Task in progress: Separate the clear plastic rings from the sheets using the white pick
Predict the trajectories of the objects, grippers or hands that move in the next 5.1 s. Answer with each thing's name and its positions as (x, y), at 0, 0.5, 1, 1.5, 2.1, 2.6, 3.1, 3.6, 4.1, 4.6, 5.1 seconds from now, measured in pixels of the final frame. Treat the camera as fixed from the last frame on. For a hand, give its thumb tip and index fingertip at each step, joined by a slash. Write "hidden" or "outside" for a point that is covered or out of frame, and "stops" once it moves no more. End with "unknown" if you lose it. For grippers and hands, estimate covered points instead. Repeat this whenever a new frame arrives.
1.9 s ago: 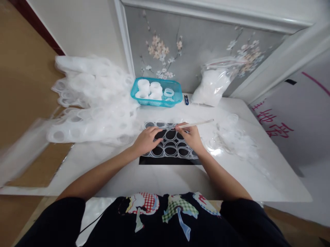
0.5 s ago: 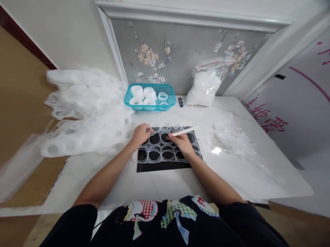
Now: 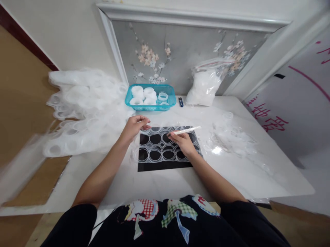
white pick: (184, 131) (188, 131) (186, 128) (195, 124) (203, 121) (181, 132) (180, 134) (178, 141) (192, 138) (191, 138) (194, 127)
clear plastic ring: (146, 126) (152, 141) (159, 137) (174, 130) (187, 123) hidden hidden hidden hidden hidden hidden
left hand: (150, 120)/(149, 122) (154, 127)/(152, 131) (159, 127)/(159, 130) (198, 138)/(205, 155) (192, 160)/(187, 140) (166, 159)/(167, 150) (167, 161)/(166, 148) (166, 162)/(166, 149) (176, 162)/(175, 153) (181, 160)/(178, 147) (180, 167)/(178, 148)
right hand: (172, 133)/(171, 133) (181, 140)/(178, 142) (181, 136)/(179, 139) unknown

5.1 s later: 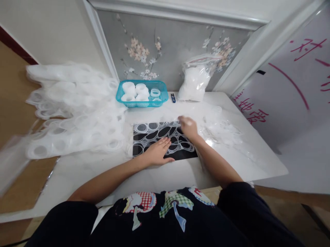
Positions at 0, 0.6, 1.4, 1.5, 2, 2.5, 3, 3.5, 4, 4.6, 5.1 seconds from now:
white pick: (186, 121) (192, 132) (195, 135) (195, 134) (192, 133) (195, 126) (209, 96) (211, 102) (211, 101) (205, 101) (189, 103)
clear plastic ring: hidden hidden hidden hidden hidden (190, 131) (184, 123) (174, 127) (169, 122) (166, 121) (166, 125)
left hand: (173, 161)/(171, 143) (185, 153)/(182, 140) (184, 152)/(181, 140) (184, 152)/(181, 140) (183, 152)/(180, 140) (183, 157)/(180, 142) (147, 94)/(159, 92) (158, 114)/(163, 100) (160, 118)/(157, 95) (156, 117)/(153, 94) (156, 118)/(158, 100)
right hand: (182, 120)/(179, 120) (183, 133)/(182, 137) (183, 134)/(181, 135) (183, 134)/(181, 135) (183, 134)/(181, 136) (193, 124)/(190, 123) (182, 110)/(177, 112) (190, 115)/(184, 117) (188, 114)/(184, 116) (184, 113)/(181, 115) (180, 111)/(174, 116)

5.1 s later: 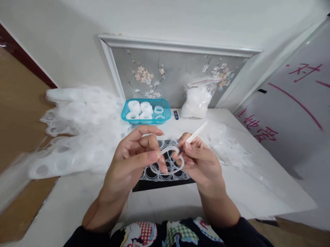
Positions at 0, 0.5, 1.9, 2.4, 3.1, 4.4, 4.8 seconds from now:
white pick: (194, 136) (191, 136) (198, 136) (198, 134) (201, 131) (204, 132) (206, 133)
clear plastic ring: (171, 160) (172, 158) (169, 160) (172, 159) (183, 154) (176, 156) (172, 154)
left hand: (160, 153)/(163, 135) (165, 156)/(167, 149) (169, 154)/(164, 153) (168, 155)/(167, 161) (166, 157)/(180, 151) (166, 154)/(172, 152) (160, 146)/(165, 146)
right hand: (185, 145)/(180, 147) (184, 145)/(179, 148) (185, 147)/(181, 149) (185, 146)/(182, 147) (195, 147)/(191, 149) (190, 152)/(186, 150) (190, 152)/(186, 151)

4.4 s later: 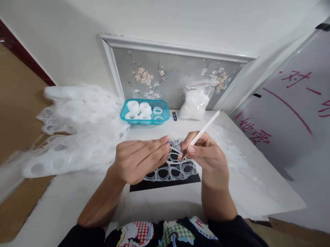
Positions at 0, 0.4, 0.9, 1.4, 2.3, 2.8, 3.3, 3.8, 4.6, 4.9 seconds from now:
white pick: (202, 132) (205, 134) (205, 145) (220, 167) (197, 178) (192, 154) (177, 136) (161, 160) (163, 154) (163, 154)
clear plastic ring: (175, 155) (171, 152) (190, 161) (202, 173) (180, 187) (169, 159) (143, 145) (151, 154) (150, 155) (156, 143)
left hand: (165, 153)/(171, 151) (159, 145)/(165, 144) (168, 137)/(172, 137) (224, 126)/(223, 127) (172, 172)/(169, 177) (173, 167)/(168, 154) (142, 132)/(137, 127) (152, 150)/(153, 134) (148, 154)/(163, 140) (150, 139)/(155, 135)
right hand: (188, 151)/(185, 149) (189, 151)/(184, 151) (193, 149)/(189, 149) (206, 164)/(203, 164) (186, 181)/(184, 181) (182, 154)/(178, 155) (164, 145)/(160, 146) (159, 156)/(156, 135) (152, 160)/(149, 148) (152, 154)/(149, 147)

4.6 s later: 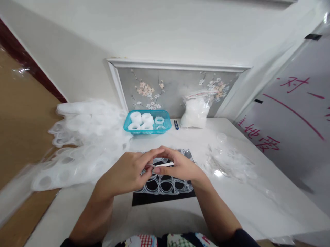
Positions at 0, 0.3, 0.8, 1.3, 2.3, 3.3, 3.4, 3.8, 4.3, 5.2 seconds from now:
clear plastic ring: (151, 167) (157, 155) (163, 155) (157, 157) (178, 177) (169, 160) (169, 160) (172, 165) (165, 166) (167, 171)
left hand: (149, 166)/(164, 152) (151, 151)/(156, 147) (154, 153)/(159, 152) (151, 147)/(156, 145) unknown
right hand: (153, 173)/(150, 160) (154, 166)/(151, 159) (159, 161)/(157, 166) (159, 167)/(154, 175) (196, 187)/(170, 160) (180, 178)/(177, 144) (181, 179)/(178, 144) (185, 186)/(177, 156) (188, 182)/(171, 190) (193, 187)/(176, 201)

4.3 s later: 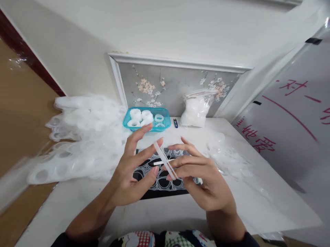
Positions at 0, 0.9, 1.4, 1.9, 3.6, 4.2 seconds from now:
clear plastic ring: (166, 161) (168, 166) (169, 151) hidden (145, 123) hidden
left hand: (156, 164)/(164, 141) (156, 170)/(159, 141) (162, 179)/(171, 172) (154, 158)/(155, 152) (124, 140)/(124, 131) (122, 138)/(122, 129)
right hand: (188, 177)/(171, 183) (192, 181)/(177, 194) (171, 143)/(165, 140) unknown

